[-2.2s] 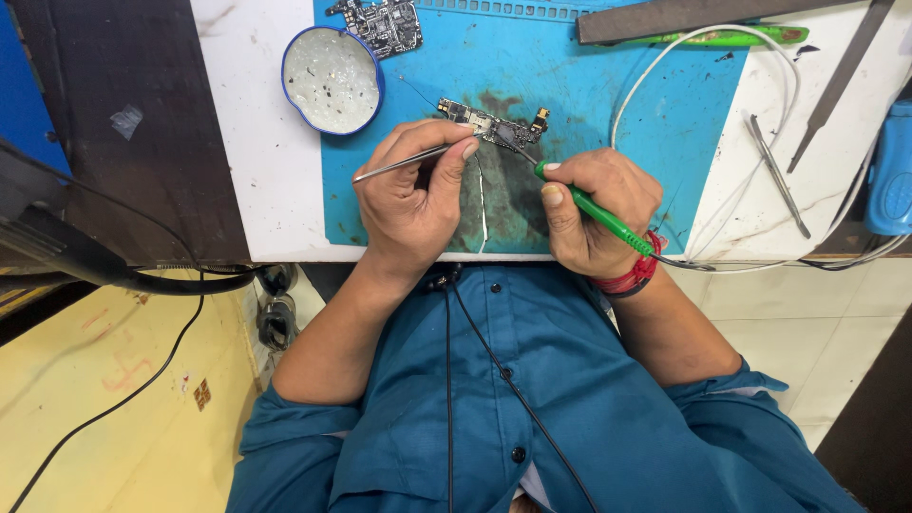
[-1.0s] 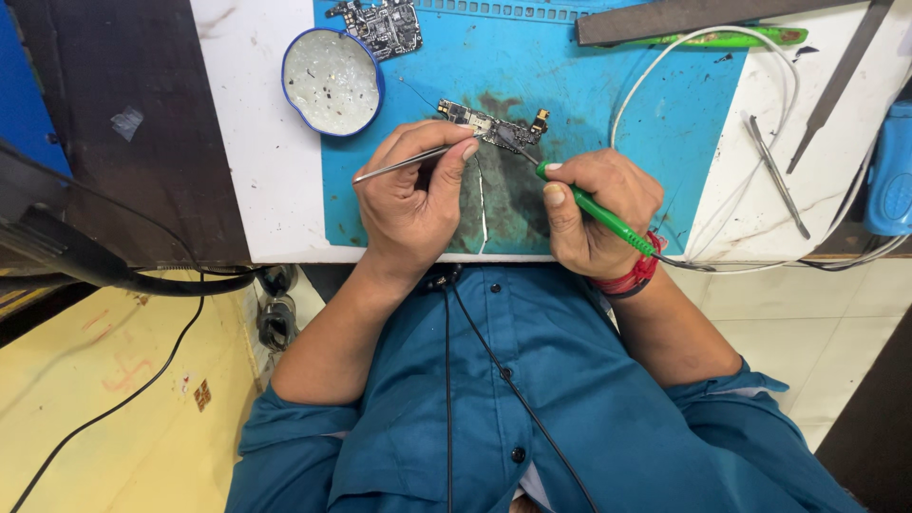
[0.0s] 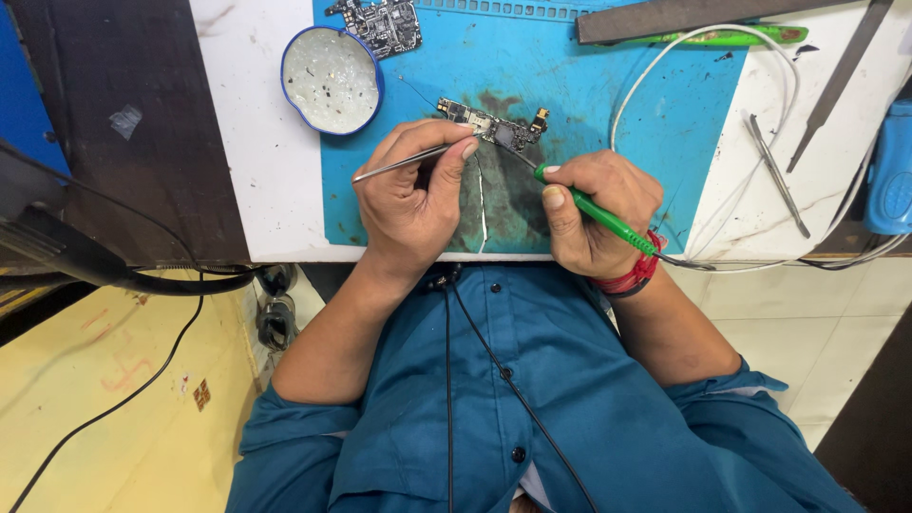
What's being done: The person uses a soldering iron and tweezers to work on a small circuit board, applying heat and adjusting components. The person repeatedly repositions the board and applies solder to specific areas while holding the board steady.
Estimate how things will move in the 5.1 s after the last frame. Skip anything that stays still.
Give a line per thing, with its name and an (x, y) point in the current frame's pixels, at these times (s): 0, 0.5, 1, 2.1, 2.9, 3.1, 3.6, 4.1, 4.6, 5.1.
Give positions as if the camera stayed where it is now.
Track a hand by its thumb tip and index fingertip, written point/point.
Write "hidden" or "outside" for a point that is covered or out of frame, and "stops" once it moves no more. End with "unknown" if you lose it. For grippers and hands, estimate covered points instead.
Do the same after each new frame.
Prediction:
green soldering iron: (584, 204) (586, 203) (587, 201) (555, 181) (599, 151) (596, 184) (590, 195) stops
right hand: (549, 178)/(556, 175) (551, 177)/(557, 174) (552, 177)/(559, 174) (524, 183)/(530, 167) (570, 153)/(597, 118) (569, 158)/(581, 149) (561, 173)/(578, 175) stops

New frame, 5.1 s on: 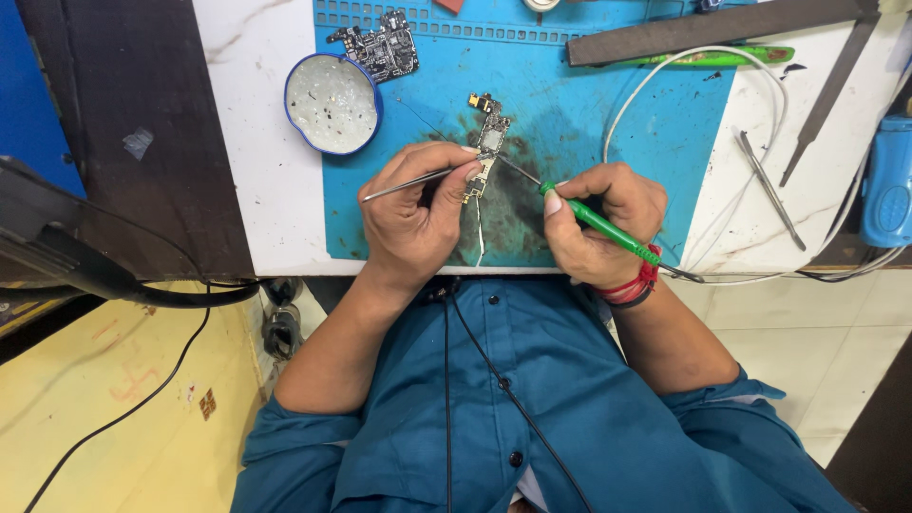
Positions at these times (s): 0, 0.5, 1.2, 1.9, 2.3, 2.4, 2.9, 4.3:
green soldering iron: (583, 214) (583, 214) (584, 213) (585, 193) (536, 206) (542, 205) (557, 192) (578, 205)
metal tweezers: (423, 178) (422, 177) (422, 176) (421, 175) (393, 177) (342, 197) (259, 181) (418, 171)
left hand: (474, 163)/(467, 151) (471, 160)/(464, 152) (471, 161)/(465, 152) (469, 159)/(462, 150) (447, 158)/(438, 149) (402, 157)/(394, 147) (299, 112)/(287, 107) (469, 157)/(461, 146)
right hand: (554, 191)/(572, 193) (553, 191)/(570, 193) (556, 191)/(571, 192) (557, 178)/(553, 160) (509, 205)/(506, 176) (513, 203)/(513, 174) (527, 196)/(531, 166) (546, 183)/(559, 182)

